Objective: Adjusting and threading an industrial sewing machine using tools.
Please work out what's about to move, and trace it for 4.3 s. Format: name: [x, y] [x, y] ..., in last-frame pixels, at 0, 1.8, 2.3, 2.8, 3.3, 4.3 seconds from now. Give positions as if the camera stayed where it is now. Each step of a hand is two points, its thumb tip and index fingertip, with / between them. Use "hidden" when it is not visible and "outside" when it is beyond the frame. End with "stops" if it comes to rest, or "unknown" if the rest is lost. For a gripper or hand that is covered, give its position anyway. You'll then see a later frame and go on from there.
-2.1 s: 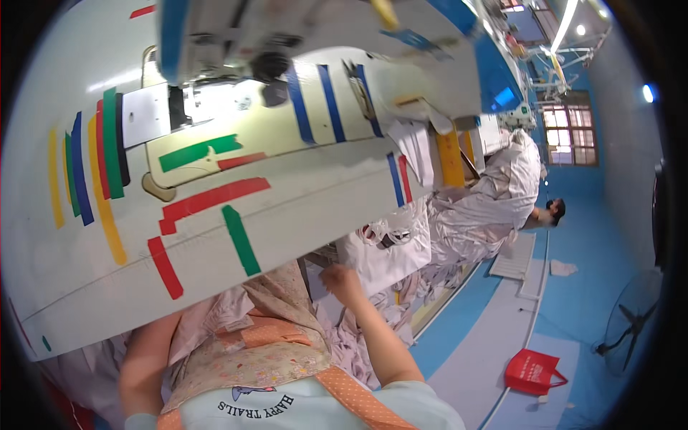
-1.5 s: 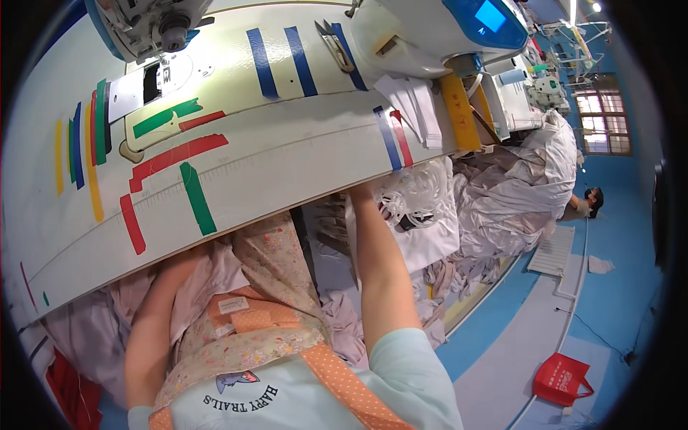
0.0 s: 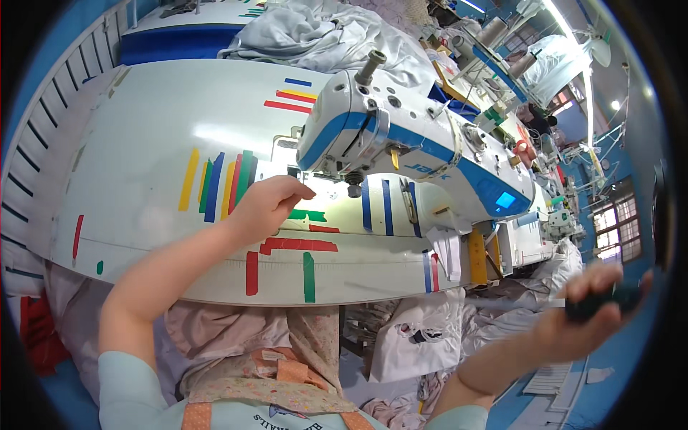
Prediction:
long screwdriver with dark green handle: [586, 305] hidden hidden [459, 146] [458, 138] [438, 116]
left hand: [296, 197]/[306, 196] [320, 203]/[331, 198] [319, 203]/[334, 198] [328, 203]/[334, 192] [325, 200]/[325, 195] [411, 50]/[397, 48]

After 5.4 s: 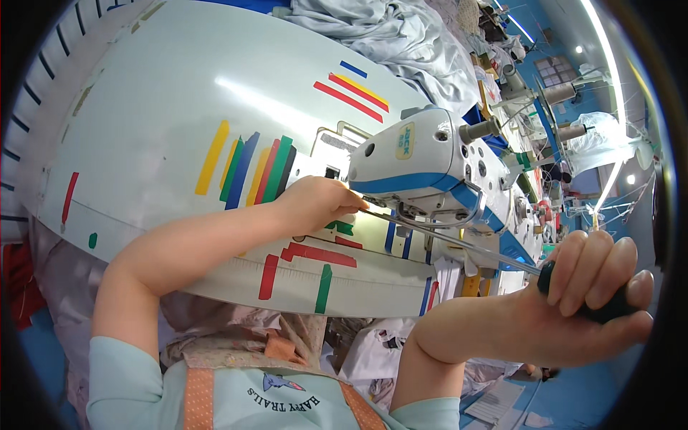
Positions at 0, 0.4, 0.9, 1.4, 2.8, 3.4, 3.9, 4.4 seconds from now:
long screwdriver with dark green handle: [527, 269] [537, 261] [537, 258] [536, 261] [549, 288] [559, 292] [530, 285] [533, 264]
left hand: [354, 210]/[360, 207] [360, 210]/[361, 206] [356, 211]/[357, 208] [358, 212]/[359, 211] [352, 208]/[351, 203] [346, 203]/[339, 200] [350, 209]/[346, 202] [352, 208]/[344, 203]

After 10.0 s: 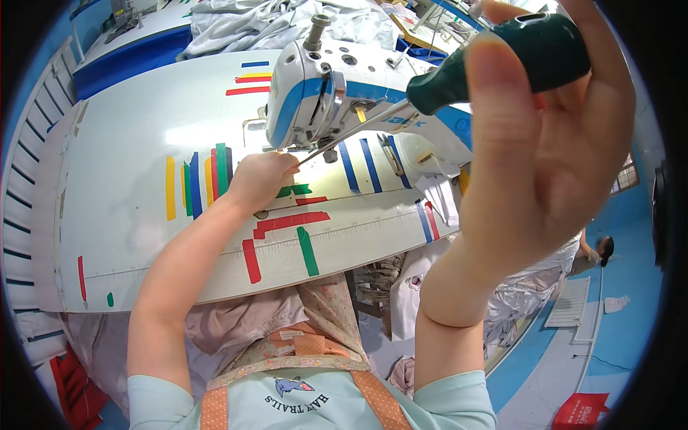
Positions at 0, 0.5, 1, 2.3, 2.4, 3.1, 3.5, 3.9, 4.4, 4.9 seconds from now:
long screwdriver with dark green handle: hidden hidden [460, 151] [419, 188] [416, 187] [389, 190] stops
semicircular metal needle plate: hidden hidden hidden [302, 162] [302, 162] [297, 167] [334, 192] [339, 197] stops
left hand: [296, 170]/[294, 166] [297, 171]/[292, 167] [293, 170]/[295, 170] [252, 165]/[260, 157] [251, 164]/[259, 157] [281, 182]/[296, 187] [250, 185]/[257, 182] [252, 186]/[257, 181] [249, 187]/[255, 180] [261, 172]/[262, 165]

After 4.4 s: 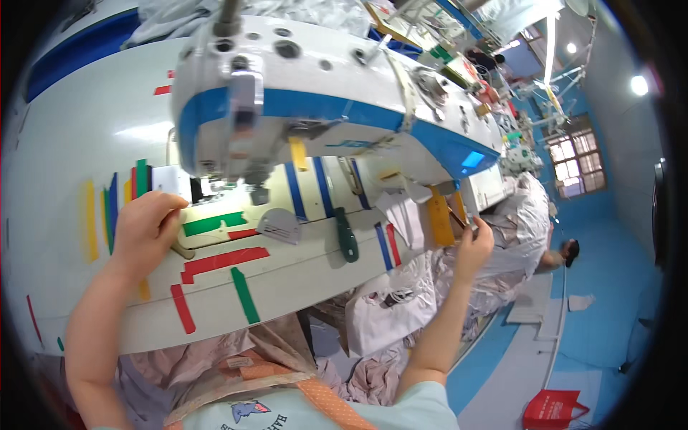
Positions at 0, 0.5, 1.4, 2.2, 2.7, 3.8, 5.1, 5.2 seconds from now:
thin awl with dark brown handle: [457, 218] [469, 220] [335, 222] [293, 180] [292, 180] [304, 173] [344, 183] [304, 213]
left hand: [175, 214]/[180, 206] [188, 194]/[190, 185] [207, 201]/[200, 199] [196, 193]/[190, 193] [191, 191]/[185, 192] [189, 190]/[188, 193] [191, 195]/[197, 191] [191, 194]/[196, 190]
right hand: [467, 227]/[472, 221] [472, 231]/[473, 222] [362, 232]/[360, 218] [326, 167]/[323, 169] [324, 169]/[321, 168] [332, 170]/[323, 165] [361, 182]/[362, 174] [321, 223]/[323, 218]

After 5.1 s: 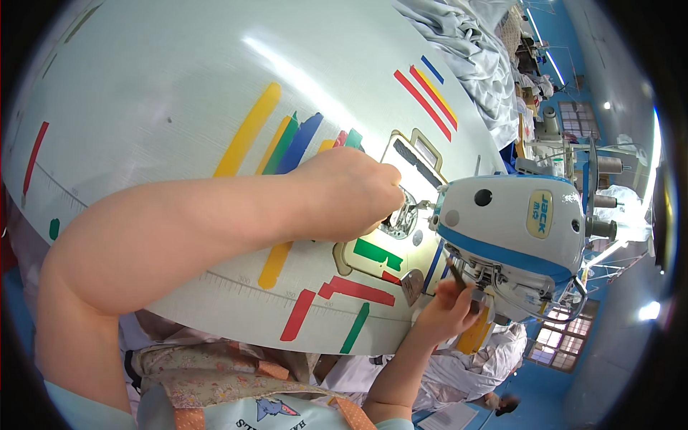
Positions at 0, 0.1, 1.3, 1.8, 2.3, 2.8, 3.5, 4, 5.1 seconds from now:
thin awl with dark brown handle: [456, 274] [441, 291] [410, 283] [410, 281] [412, 287] [411, 279] [438, 237] [441, 244] [438, 246]
left hand: [369, 206]/[374, 206] [370, 206]/[374, 205] [373, 211]/[371, 206] [374, 212]/[371, 205] [375, 212]/[370, 205] [373, 211]/[369, 206] [362, 185]/[360, 183] [348, 171]/[351, 174] [329, 174]/[341, 175]
right hand: [470, 284]/[471, 277] [448, 308]/[454, 306] [406, 303]/[413, 299] [404, 301]/[411, 296] [403, 308]/[410, 304] [403, 297]/[411, 294] [463, 253]/[458, 243] [455, 248]/[449, 240] [444, 253]/[443, 245]

